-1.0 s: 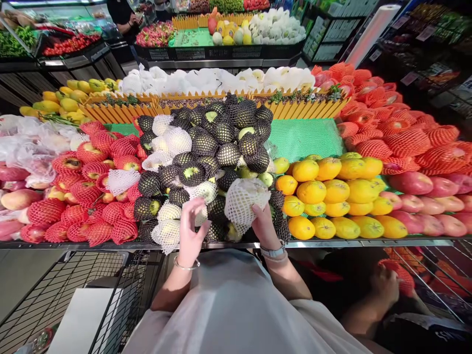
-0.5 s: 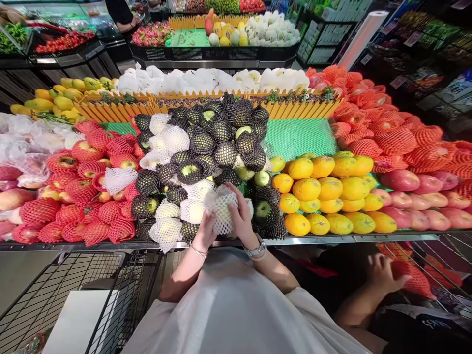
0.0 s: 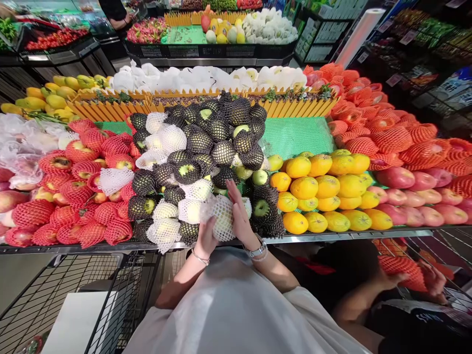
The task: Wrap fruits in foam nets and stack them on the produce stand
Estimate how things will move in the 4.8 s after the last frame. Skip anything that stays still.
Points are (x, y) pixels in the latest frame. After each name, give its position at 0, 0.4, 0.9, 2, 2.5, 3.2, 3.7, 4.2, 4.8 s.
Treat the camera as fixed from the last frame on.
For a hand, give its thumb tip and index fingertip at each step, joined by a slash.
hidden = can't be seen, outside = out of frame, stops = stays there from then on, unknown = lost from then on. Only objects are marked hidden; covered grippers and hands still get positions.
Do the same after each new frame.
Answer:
green apple in white foam net: (221, 216) (228, 203) (238, 213) stops
yellow-green apple: hidden hidden hidden hidden hidden (257, 174) (282, 197) (246, 216) (248, 220)
left hand: (214, 214)/(213, 205) (217, 208)/(223, 193) (139, 209)/(143, 196) (224, 188)/(233, 176) (221, 185)/(225, 161) (228, 191)/(233, 168) (234, 185)/(231, 164) (107, 201)/(102, 196) (113, 188)/(110, 189)
right hand: (235, 203)/(230, 182) (224, 221)/(232, 187) (246, 190)/(238, 177) (236, 175)/(235, 177) unknown

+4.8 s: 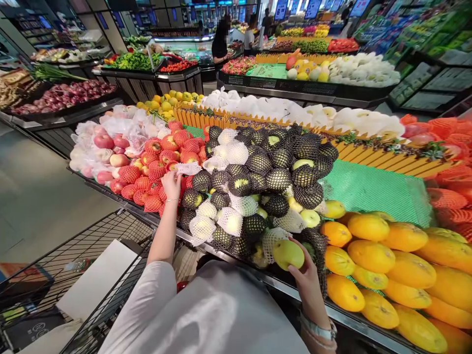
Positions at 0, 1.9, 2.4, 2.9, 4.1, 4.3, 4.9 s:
yellow-green apple: (288, 255) (252, 262) (266, 257) (268, 255) (258, 248) (271, 248) (276, 247)
white foam net: (187, 169) (238, 245) (234, 242) (250, 258) (258, 249) (272, 248) (276, 249)
left hand: (182, 174)/(180, 174) (241, 252)/(241, 242) (240, 252)/(242, 237) (257, 268)/(263, 245) unknown
right hand: (287, 262)/(290, 240) outside outside (269, 258)/(268, 241) (278, 263)/(273, 244) (277, 262)/(272, 241) (283, 261)/(284, 236)

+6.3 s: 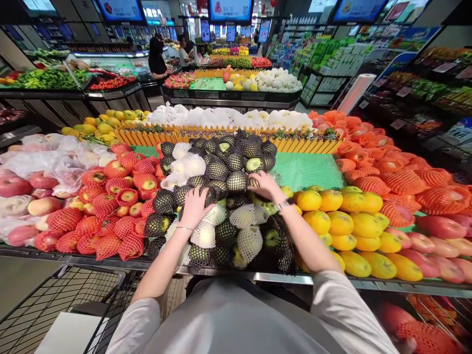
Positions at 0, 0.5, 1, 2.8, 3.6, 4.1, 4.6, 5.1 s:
green apple in black foam net: (255, 183) (257, 200) (257, 200) (257, 200) hidden hidden hidden hidden
green apple in black foam net: (206, 196) (209, 194) (207, 197) (187, 197) stops
left hand: (213, 203)/(208, 188) (213, 202)/(207, 183) (211, 205)/(205, 187) (165, 198)/(170, 184) (165, 232)/(163, 222) (153, 242)/(151, 228) (179, 226)/(178, 217) (192, 230)/(188, 212)
right hand: (247, 190)/(247, 181) (250, 164)/(249, 149) (251, 173)/(250, 157) unknown

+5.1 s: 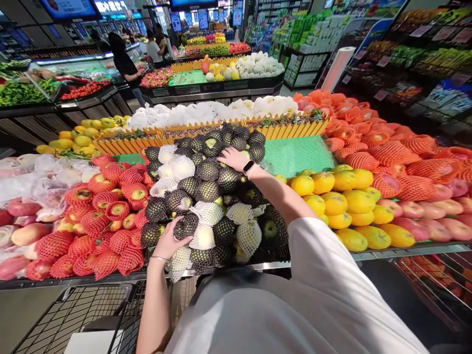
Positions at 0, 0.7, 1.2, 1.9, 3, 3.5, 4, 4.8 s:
green apple in black foam net: (230, 160) (223, 202) (228, 220) (213, 224) (212, 230) (232, 223) (239, 220) (232, 223)
left hand: (190, 234)/(183, 217) (218, 215)/(210, 190) (212, 223)/(214, 208) (217, 225)/(222, 222) (202, 238)/(200, 227) (219, 235)/(221, 237) (217, 236)/(215, 236) (223, 243)/(216, 234)
right hand: (230, 161)/(220, 158) (226, 226)/(224, 194) (237, 211)/(228, 210) (233, 230)/(229, 227) (209, 260)/(218, 218) (233, 247)/(239, 212) (238, 233)/(247, 207) (224, 237)/(240, 209)

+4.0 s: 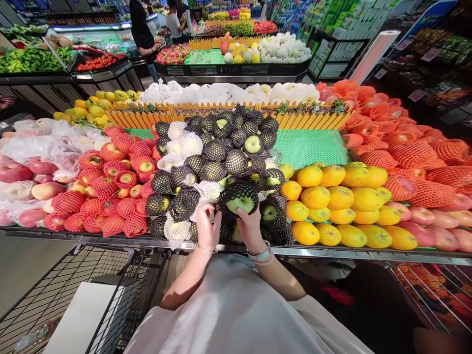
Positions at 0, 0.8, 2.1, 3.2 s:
green apple in black foam net: (239, 199) (233, 201) (234, 216) (229, 179)
left hand: (216, 209)/(214, 209) (221, 216)/(216, 207) (234, 224)/(236, 207) (191, 232)/(189, 214)
right hand: (237, 207)/(249, 187) (223, 210)/(242, 187) (236, 223)/(231, 193) (220, 175)/(220, 158)

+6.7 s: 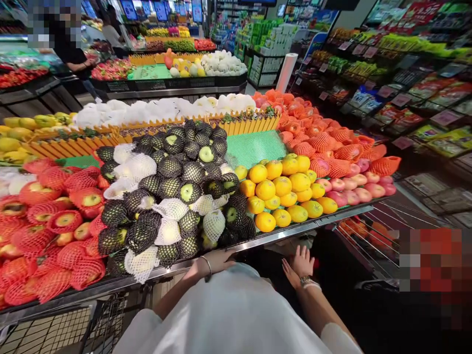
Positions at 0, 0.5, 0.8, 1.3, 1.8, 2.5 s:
left hand: (238, 265)/(239, 252) (219, 226)/(224, 224) (218, 227)/(214, 213) (218, 231)/(216, 219) stops

